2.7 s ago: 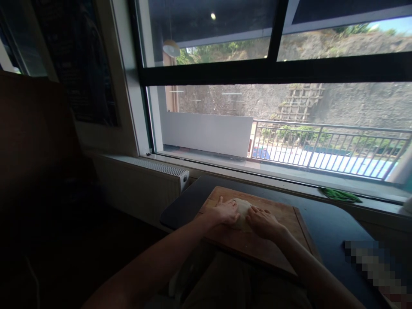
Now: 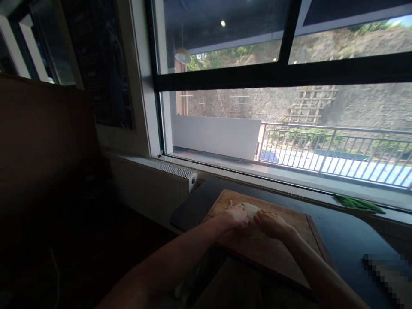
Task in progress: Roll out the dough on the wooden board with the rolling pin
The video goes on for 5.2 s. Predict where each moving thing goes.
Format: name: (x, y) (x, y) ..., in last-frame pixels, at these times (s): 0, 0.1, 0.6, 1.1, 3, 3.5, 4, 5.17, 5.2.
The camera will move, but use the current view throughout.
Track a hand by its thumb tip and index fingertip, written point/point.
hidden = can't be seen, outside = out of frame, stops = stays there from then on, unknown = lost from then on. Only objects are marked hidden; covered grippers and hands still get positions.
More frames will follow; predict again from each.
wooden rolling pin: hidden hidden hidden hidden (207, 202) (211, 198) (244, 203) (254, 206) (255, 208)
left hand: (252, 222)/(250, 216) (253, 221)/(250, 213) (250, 222)/(248, 215) (250, 223)/(249, 219) (250, 214)/(249, 212) (219, 202)/(220, 190) (262, 205)/(262, 206) (248, 202)/(244, 204) (248, 204)/(244, 206)

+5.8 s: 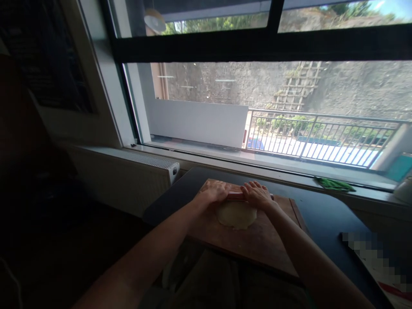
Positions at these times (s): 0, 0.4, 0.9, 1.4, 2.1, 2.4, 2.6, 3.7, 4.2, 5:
wooden rolling pin: (237, 195) (237, 196) (238, 201) (233, 191) (242, 192) (242, 199) (240, 191) (239, 196) (266, 197) (266, 196)
left hand: (231, 186)/(227, 187) (233, 193)/(230, 187) (232, 200)/(230, 190) (225, 179)/(222, 182) (236, 185)/(234, 187) (235, 192)/(232, 191) (235, 186)/(233, 187) (217, 189)/(217, 183) unknown
right hand: (242, 188)/(243, 187) (245, 195)/(246, 189) (245, 202)/(245, 191) (239, 184)/(239, 181) (248, 192)/(248, 191) (247, 205)/(251, 193) (246, 189)/(247, 186) (243, 202)/(241, 194) (276, 205)/(267, 197) (272, 203)/(265, 194)

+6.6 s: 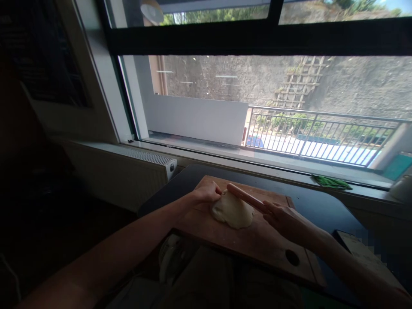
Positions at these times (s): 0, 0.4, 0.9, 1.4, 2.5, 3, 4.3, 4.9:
wooden rolling pin: (257, 204) (256, 204) (255, 205) (253, 204) (254, 201) (252, 196) (242, 188) (243, 188)
right hand: (268, 217)/(261, 212) (264, 216)/(252, 203) (266, 213)/(245, 197) (266, 215)/(254, 202) (259, 210)/(258, 205) (253, 199)/(255, 193) (244, 185)/(245, 182) (243, 182)/(244, 181)

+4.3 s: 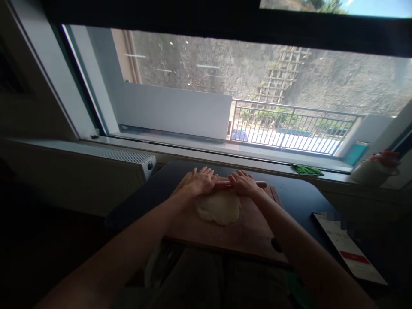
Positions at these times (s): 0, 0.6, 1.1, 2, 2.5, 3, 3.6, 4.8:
wooden rolling pin: (229, 184) (229, 184) (234, 188) (236, 196) (242, 197) (246, 197) (234, 184) (217, 181)
left hand: (217, 177)/(215, 174) (217, 175)/(214, 175) (223, 180)/(218, 175) (232, 184)/(231, 178) unknown
right hand: (230, 180)/(231, 177) (228, 177)/(230, 176) (231, 188)/(233, 185) (236, 204)/(238, 191) (242, 205)/(243, 193) (249, 204)/(250, 193) (240, 182)/(239, 179) (213, 181)/(213, 177)

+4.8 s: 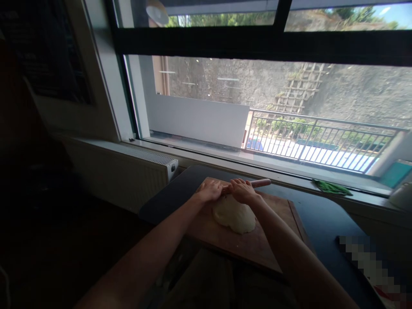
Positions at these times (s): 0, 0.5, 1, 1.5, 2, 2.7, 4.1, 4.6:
wooden rolling pin: (235, 187) (238, 191) (254, 206) (251, 202) (253, 208) (256, 210) (250, 215) (248, 230)
right hand: (231, 186)/(230, 183) (248, 194)/(241, 190) (255, 213)/(250, 206) (265, 210)/(256, 203) (269, 215)/(260, 209) (263, 216)/(257, 210) (248, 219)/(246, 210) (239, 252)/(239, 221)

